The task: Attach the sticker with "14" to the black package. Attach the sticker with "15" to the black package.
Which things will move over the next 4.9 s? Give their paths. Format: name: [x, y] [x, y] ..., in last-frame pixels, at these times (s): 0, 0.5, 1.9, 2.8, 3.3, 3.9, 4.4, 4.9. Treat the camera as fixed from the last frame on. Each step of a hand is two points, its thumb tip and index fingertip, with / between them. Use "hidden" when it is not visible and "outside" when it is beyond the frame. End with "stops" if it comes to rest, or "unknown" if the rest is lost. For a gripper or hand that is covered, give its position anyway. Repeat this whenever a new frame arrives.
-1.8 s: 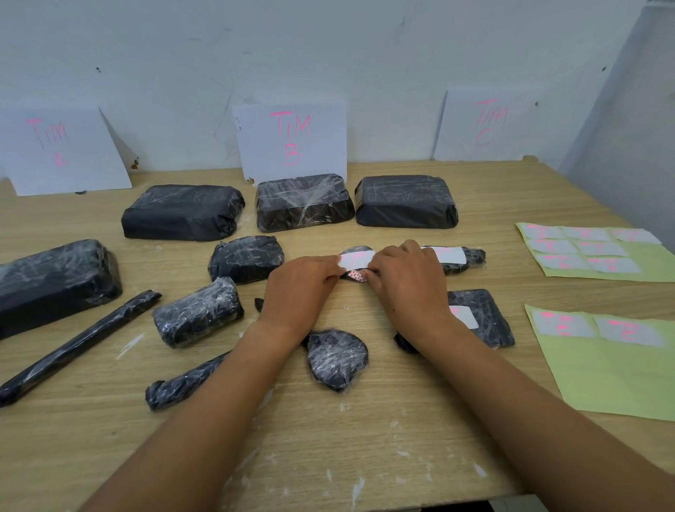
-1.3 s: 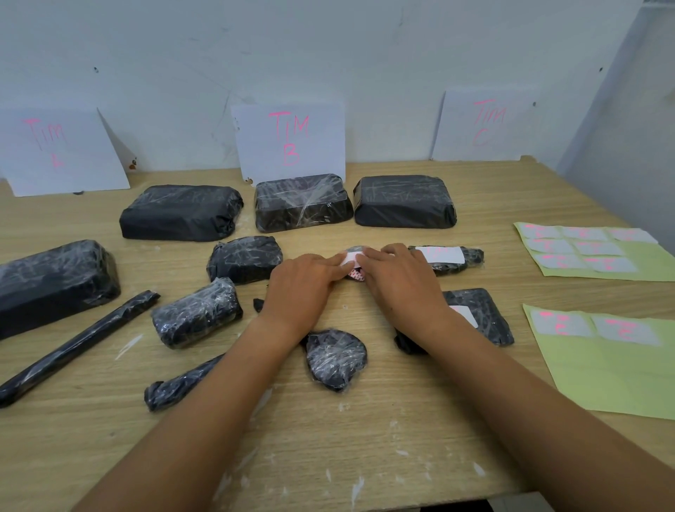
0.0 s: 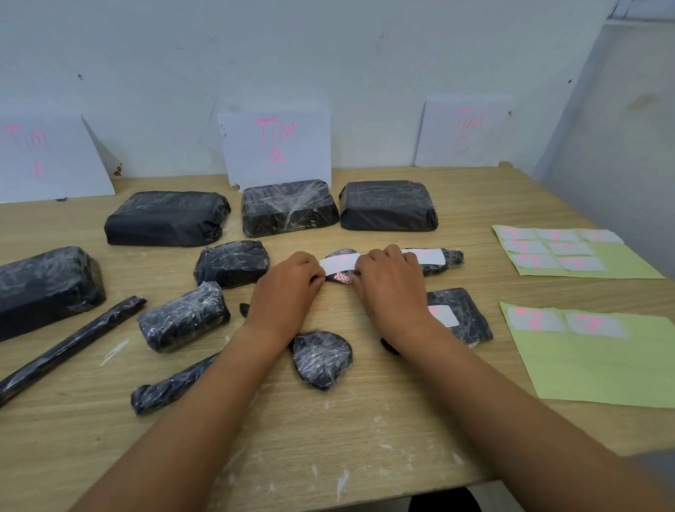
white sticker with pink writing: [534, 319] [534, 319] [525, 316] [531, 314] [541, 308] [541, 308] [583, 297] [546, 282]
left hand: [321, 273]/[322, 273] [392, 289]/[389, 270] [535, 346]/[507, 300] [534, 346]/[505, 298] [536, 346]/[506, 294] [541, 346]/[535, 323] [543, 345]/[533, 320] [532, 288]/[530, 279]
right hand: [356, 269]/[358, 263] [397, 277]/[398, 262] [505, 324]/[503, 308] [535, 311]/[541, 327] [558, 299]/[557, 313] [557, 296]/[555, 315] [608, 276]/[601, 284] [555, 271]/[555, 279]

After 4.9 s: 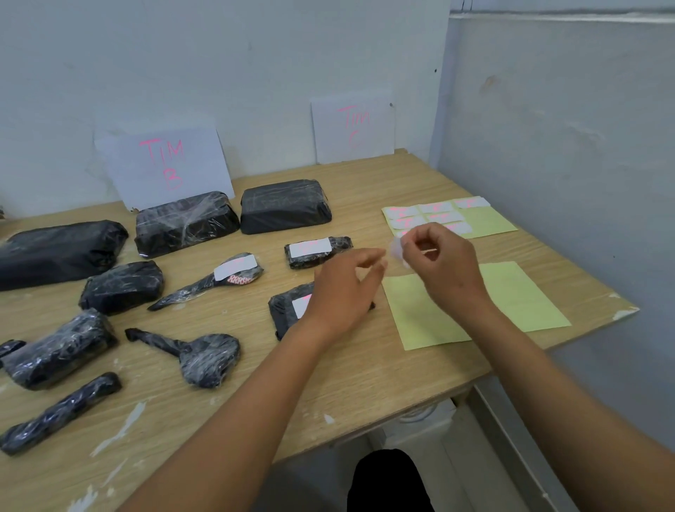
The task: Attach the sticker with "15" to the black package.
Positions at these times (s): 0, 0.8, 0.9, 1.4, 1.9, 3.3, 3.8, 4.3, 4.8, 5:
white sticker with pink writing: [398, 250] [261, 288] [245, 297] [213, 332] [209, 344] [231, 333] stops
ladle-shaped black package: [205, 358] [205, 358] [205, 358] [205, 358] [205, 358] [226, 352] [220, 351] [221, 346] stops
left hand: [385, 258]/[389, 250] [234, 279]/[245, 281] [215, 288]/[226, 285] [189, 334]/[184, 325] [180, 331]/[187, 331] [212, 350]/[228, 322] [198, 365]/[207, 340] [201, 363]/[223, 325] [199, 364]/[203, 332] [198, 364]/[206, 331]
right hand: [403, 239]/[402, 246] [260, 281]/[274, 294] [241, 290]/[260, 307] [211, 322]/[228, 321] [210, 336]/[225, 345] [234, 339]/[227, 328] [235, 346]/[253, 348] [236, 346]/[237, 329] [240, 344]/[252, 340] [236, 344]/[240, 332]

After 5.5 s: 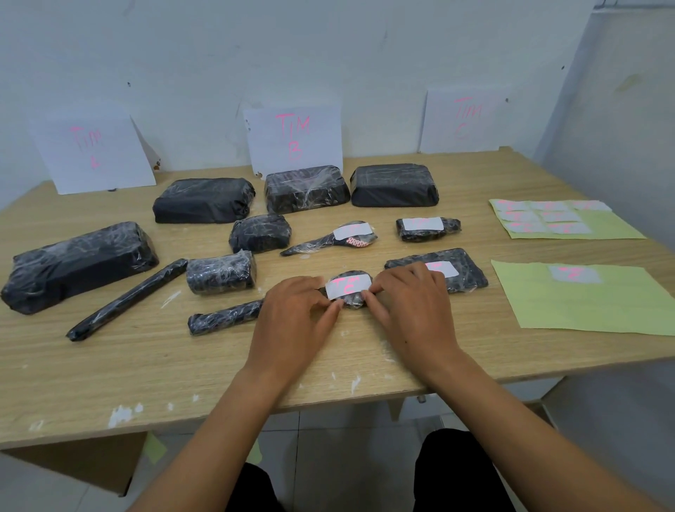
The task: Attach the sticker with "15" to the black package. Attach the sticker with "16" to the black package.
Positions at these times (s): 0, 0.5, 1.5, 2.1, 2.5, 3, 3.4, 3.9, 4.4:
white sticker with pink writing: [575, 273] [575, 273] [567, 276] [561, 271] [579, 264] [628, 248] [578, 241] [505, 229] [431, 228]
left hand: [339, 304]/[332, 302] [469, 282]/[459, 265] [550, 284]/[543, 272] [552, 283]/[550, 271] [542, 282]/[566, 271] [544, 281]/[563, 269] [554, 260]/[557, 248] [511, 225]/[513, 230] [420, 222]/[420, 220]
right hand: [365, 291]/[372, 295] [485, 272]/[491, 270] [554, 269]/[555, 268] [561, 268]/[566, 280] [597, 257]/[588, 271] [656, 240]/[642, 240] [586, 236]/[586, 241] [515, 237]/[504, 234] [432, 228]/[438, 230]

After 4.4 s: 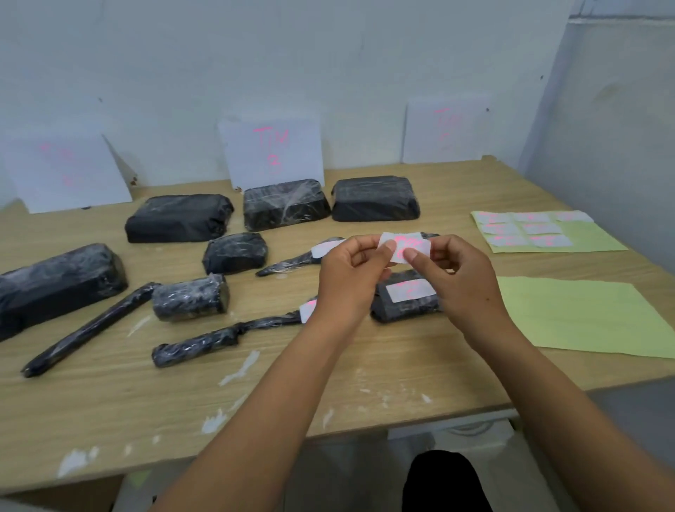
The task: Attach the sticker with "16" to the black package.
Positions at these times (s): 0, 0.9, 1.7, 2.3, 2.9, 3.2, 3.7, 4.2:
white sticker with pink writing: [405, 248] [375, 170] [373, 185] [372, 188] [373, 184] [373, 186] [372, 183] [371, 189]
left hand: [393, 243]/[392, 241] [364, 169]/[360, 169] [365, 176]/[360, 184] [354, 176]/[350, 174] [367, 195]/[373, 184] [370, 199]/[369, 186] [371, 189]/[373, 180] [368, 193]/[361, 180]
right hand: [405, 249]/[413, 250] [385, 163]/[390, 173] [374, 181]/[383, 187] [389, 177]/[395, 179] [376, 198]/[377, 199] [376, 200]/[387, 205] [377, 189]/[372, 187] [380, 191]/[381, 183]

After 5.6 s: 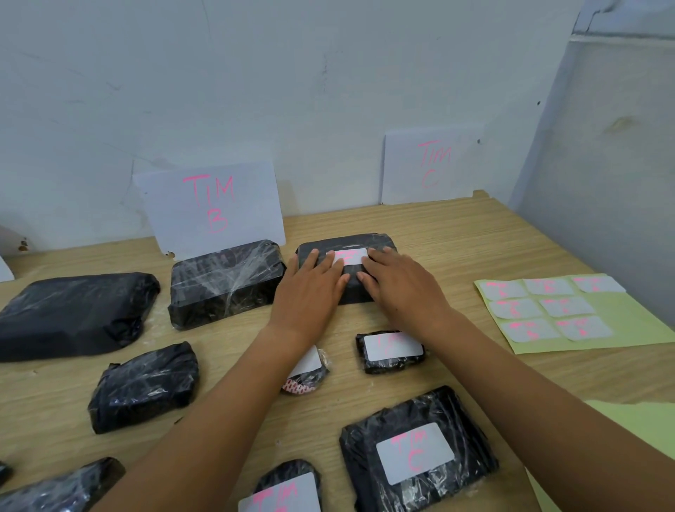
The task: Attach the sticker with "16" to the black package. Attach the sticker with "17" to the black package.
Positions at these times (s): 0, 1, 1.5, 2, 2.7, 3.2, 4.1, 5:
white sticker with pink writing: [528, 330] [528, 330] [528, 330] [519, 334] [523, 336] [549, 327] [582, 300] [526, 289]
left hand: [343, 273]/[341, 256] [389, 291]/[375, 259] [503, 333]/[491, 292] [514, 344]/[499, 299] [532, 344]/[496, 300] [515, 343]/[497, 295] [516, 345]/[498, 294] [522, 280]/[522, 286]
right hand: [362, 272]/[364, 262] [415, 282]/[418, 266] [515, 316]/[509, 314] [514, 341]/[511, 333] [520, 331]/[519, 341] [527, 317]/[525, 325] [618, 291]/[601, 296] [527, 298]/[520, 291]

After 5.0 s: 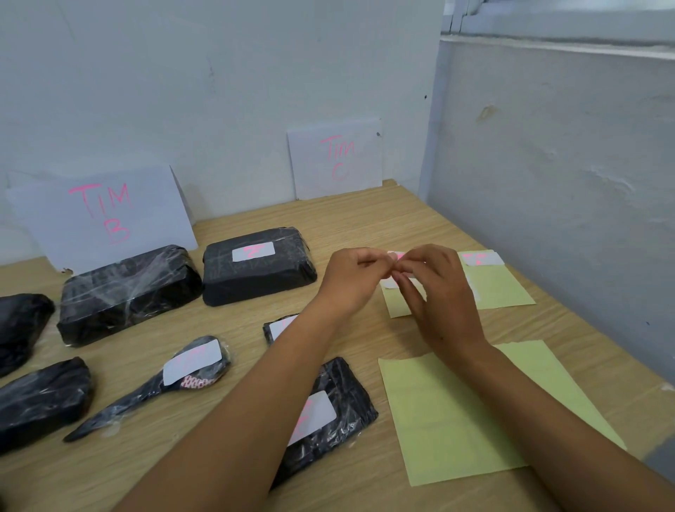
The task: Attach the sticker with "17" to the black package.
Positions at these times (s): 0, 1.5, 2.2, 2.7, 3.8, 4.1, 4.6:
white sticker with pink writing: [397, 261] [80, 274] [95, 275] [102, 276] [93, 281] stops
left hand: [395, 253]/[398, 259] [95, 257]/[92, 263] [99, 262]/[100, 277] [118, 264]/[90, 271] [117, 299]/[125, 271] [114, 299]/[119, 283] [120, 298]/[124, 269]
right hand: [398, 269]/[396, 264] [129, 248]/[147, 260] [127, 260]/[139, 268] [124, 260]/[152, 254] [126, 287]/[130, 277] [127, 290]/[140, 278] [126, 286]/[133, 269]

